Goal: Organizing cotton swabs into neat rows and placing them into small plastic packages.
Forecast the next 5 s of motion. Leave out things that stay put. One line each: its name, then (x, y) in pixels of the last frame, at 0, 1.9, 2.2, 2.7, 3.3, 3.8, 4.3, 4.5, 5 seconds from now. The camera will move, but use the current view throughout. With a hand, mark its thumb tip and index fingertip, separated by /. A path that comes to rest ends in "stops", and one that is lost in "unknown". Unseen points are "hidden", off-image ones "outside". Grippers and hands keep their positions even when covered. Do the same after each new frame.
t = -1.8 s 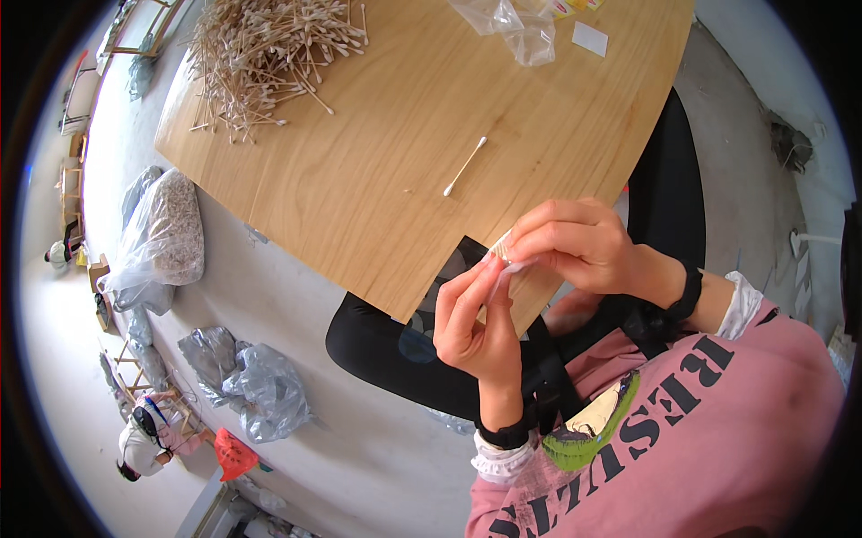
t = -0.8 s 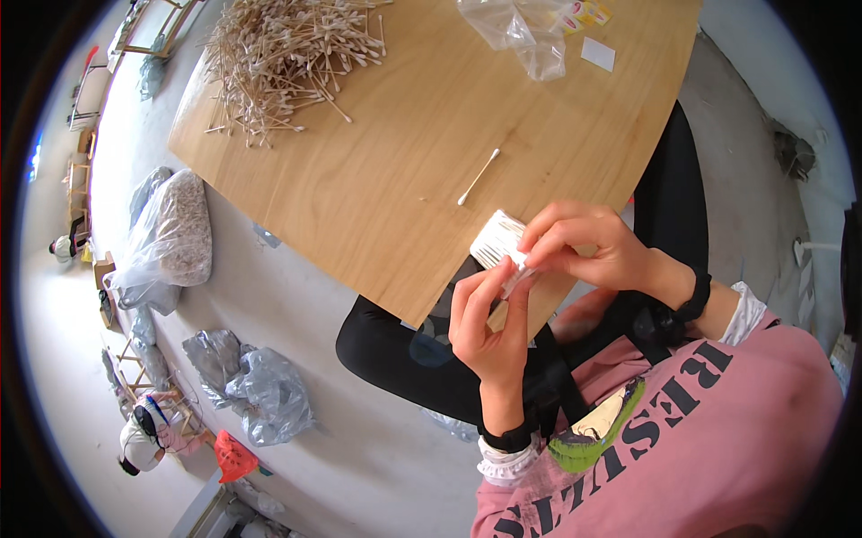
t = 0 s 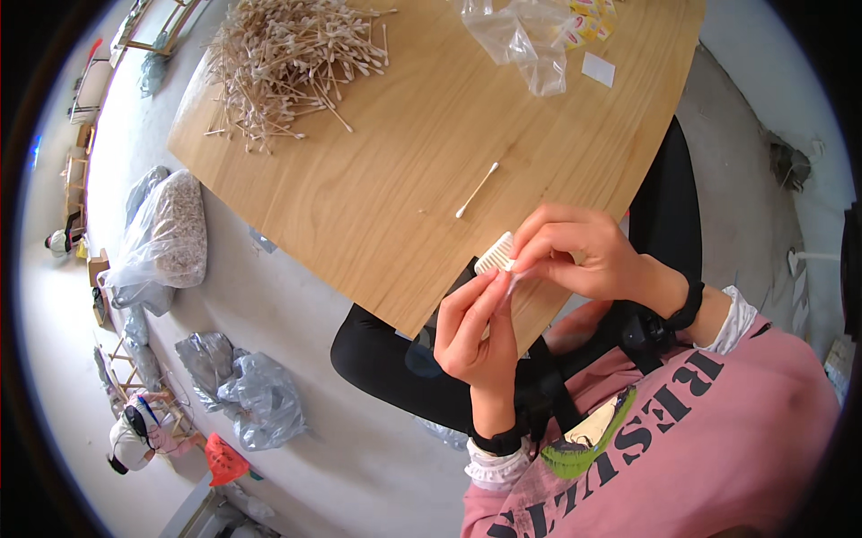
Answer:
filled packet of cotton swabs: (497, 256) outside outside outside hidden hidden hidden hidden hidden
small clear zip bag: hidden outside outside outside (446, 226) (511, 277) (512, 383) (518, 405) (448, 411)
small clear zip bag: hidden hidden hidden outside (456, 208) (523, 206) (549, 67) stops
left hand: (502, 282)/(500, 272) (427, 385)/(428, 384) (421, 379)/(424, 378) (426, 358)/(431, 360) (474, 253)/(417, 247) (496, 296)/(484, 270) (487, 390)/(494, 367) (501, 405)/(497, 395) (462, 422)/(463, 408)
right hand: (525, 270)/(524, 267) outside outside outside (501, 232)/(471, 210) (536, 238)/(521, 243) (516, 376)/(487, 340) (530, 404)/(519, 375) (501, 435)/(492, 427)

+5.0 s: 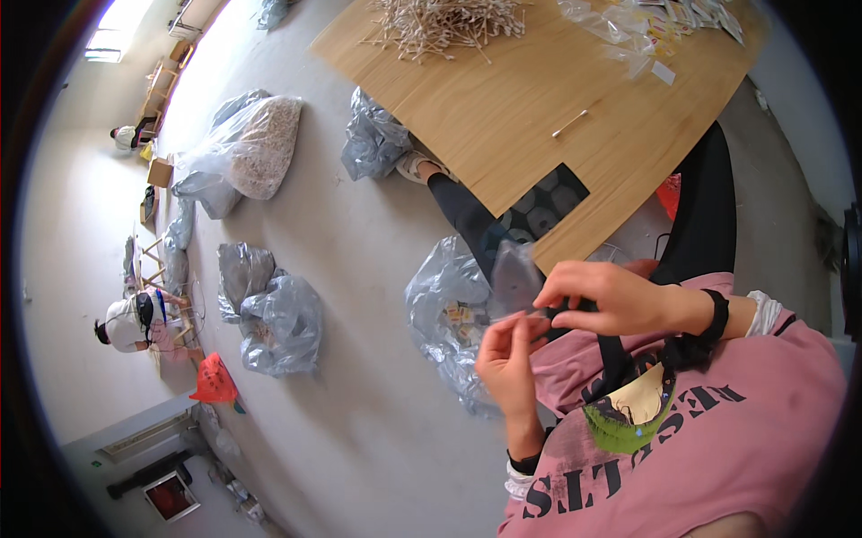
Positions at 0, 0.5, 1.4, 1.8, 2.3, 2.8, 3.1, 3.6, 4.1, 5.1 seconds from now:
small clear zip bag: (516, 278) (530, 338) (483, 283) (502, 257) (494, 262) (513, 256) (530, 266) (512, 281) stops
single wooden cotton swab: (570, 124) (570, 124) (570, 124) (570, 124) (570, 124) (566, 131) (542, 94) (542, 94) (554, 129) hidden
bunch of wooden cotton swabs: hidden hidden hidden hidden hidden hidden (503, 27) (529, 58) (546, 67) (563, 88)
left hand: (515, 320)/(518, 311) (550, 339)/(550, 347) (504, 279)/(474, 253) (517, 261)/(483, 204) (512, 268)/(478, 213) (532, 256)/(508, 197) (541, 263)/(516, 208) (568, 202)/(542, 157) (552, 136)/(538, 110) (510, 83)/(520, 61)
right hand: (558, 319)/(552, 307) (551, 331)/(550, 332) (570, 271)/(564, 261) (606, 245)/(598, 236) (629, 211)/(621, 202) (577, 127)/(566, 119) (502, 47)/(519, 28) (555, 78)/(560, 65) (572, 90)/(577, 70) (608, 97)/(609, 87)

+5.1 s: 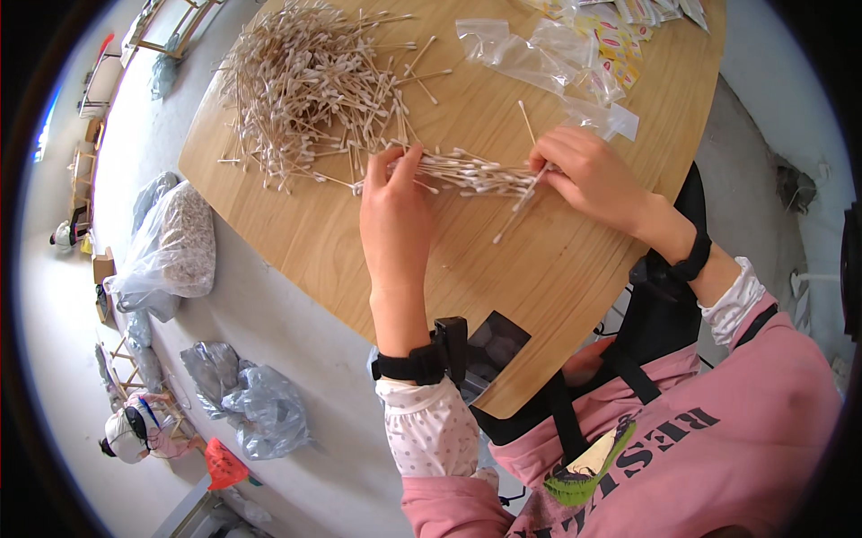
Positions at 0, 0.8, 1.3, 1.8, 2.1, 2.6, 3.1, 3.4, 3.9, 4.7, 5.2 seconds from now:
bunch of wooden cotton swabs: (482, 176) (503, 237) (504, 243) (514, 234) (532, 228) (517, 248) (522, 240) (529, 237) (524, 246) (525, 270) (530, 266)
small bunch of cotton swabs: hidden hidden hidden (486, 246) (439, 207) (426, 211) stops
single wooden cotton swab: (528, 124) (528, 124) (528, 124) (528, 124) (528, 124) (528, 124) (528, 124) (528, 124) (536, 176) hidden hidden
left hand: (410, 186)/(418, 149) (491, 262)/(487, 202) (498, 271)/(488, 227) (464, 262)/(464, 246) (421, 235)/(415, 229) (524, 314)/(511, 283) (540, 292)/(536, 291) (552, 259)/(529, 226) (527, 276)/(503, 244) (517, 304)/(495, 265) (547, 293)/(493, 248)
right hand: (545, 177)/(547, 166) (562, 243)/(509, 219) (540, 231)/(524, 221) (556, 215)/(539, 209) (563, 218)/(555, 213) (509, 196)/(480, 176) (646, 316)/(647, 299) (576, 188)/(563, 160) (561, 189)/(557, 179) (718, 251)/(717, 214) (603, 258)/(582, 245)

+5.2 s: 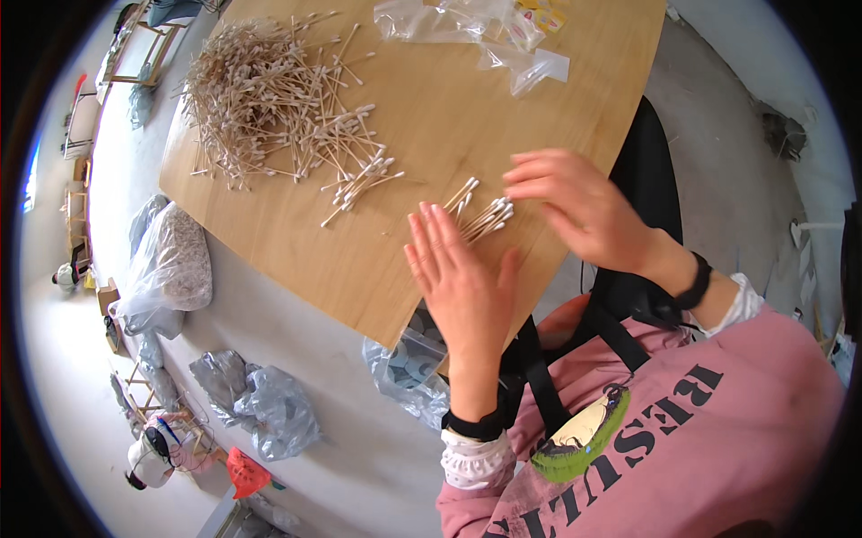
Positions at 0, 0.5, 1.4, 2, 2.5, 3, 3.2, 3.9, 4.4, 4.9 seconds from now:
bunch of wooden cotton swabs: (481, 223) (484, 235) (488, 255) (474, 237) (476, 243) (482, 235) (489, 232) (479, 230) (462, 225) (462, 225)
right hand: (552, 203)/(519, 189) (542, 181)/(514, 167) (526, 193)/(502, 183) (495, 195)/(464, 184) (472, 223)/(468, 215) (518, 145)/(513, 136) (467, 159)/(467, 152) (499, 174)/(486, 167) (503, 158)/(477, 137) (516, 168)/(479, 145)

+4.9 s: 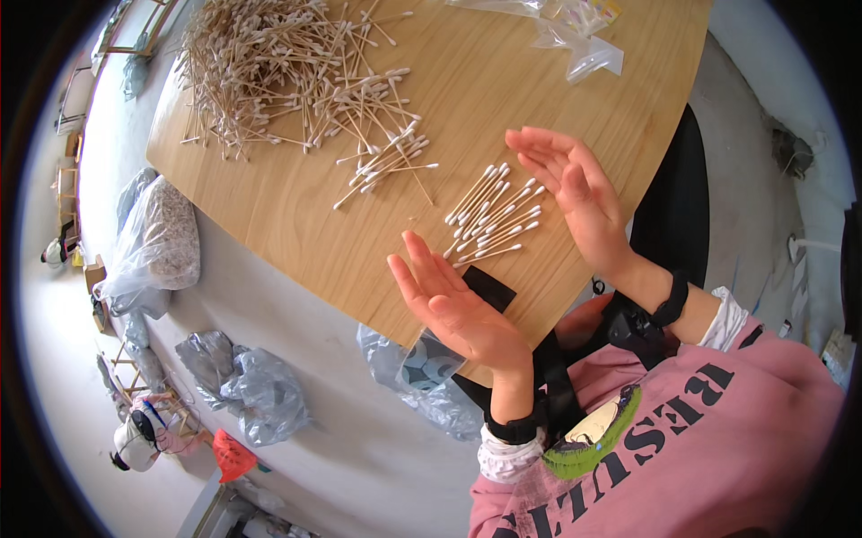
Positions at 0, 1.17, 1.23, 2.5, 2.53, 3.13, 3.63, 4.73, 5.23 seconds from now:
right hand: (575, 162)/(526, 131) (548, 182)/(505, 129) (555, 172)/(509, 119) (542, 192)/(477, 164) (537, 193)/(474, 165) (555, 216)/(550, 234) (558, 206)/(548, 221) (553, 203)/(534, 219) (544, 199)/(532, 213)

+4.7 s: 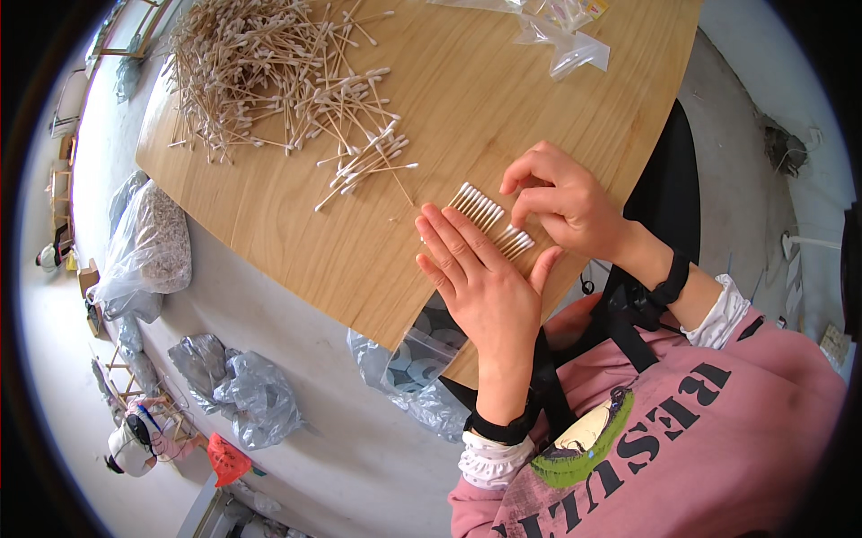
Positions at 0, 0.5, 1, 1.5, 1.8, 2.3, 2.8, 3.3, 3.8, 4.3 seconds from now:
bunch of wooden cotton swabs: (485, 226) (484, 226) (488, 228) (492, 236) (494, 237) stops
few parallel cotton swabs: hidden hidden hidden hidden hidden (460, 198) (460, 198) (451, 193) (442, 187) (442, 187)
right hand: (539, 203)/(519, 220) (530, 199)/(517, 214) (517, 186)/(507, 199) (513, 187)/(497, 195) (513, 192)/(495, 200) (509, 188)/(496, 196) (508, 195)/(504, 201) (503, 206)/(486, 211) (551, 202)/(527, 222) (557, 228)/(538, 245)

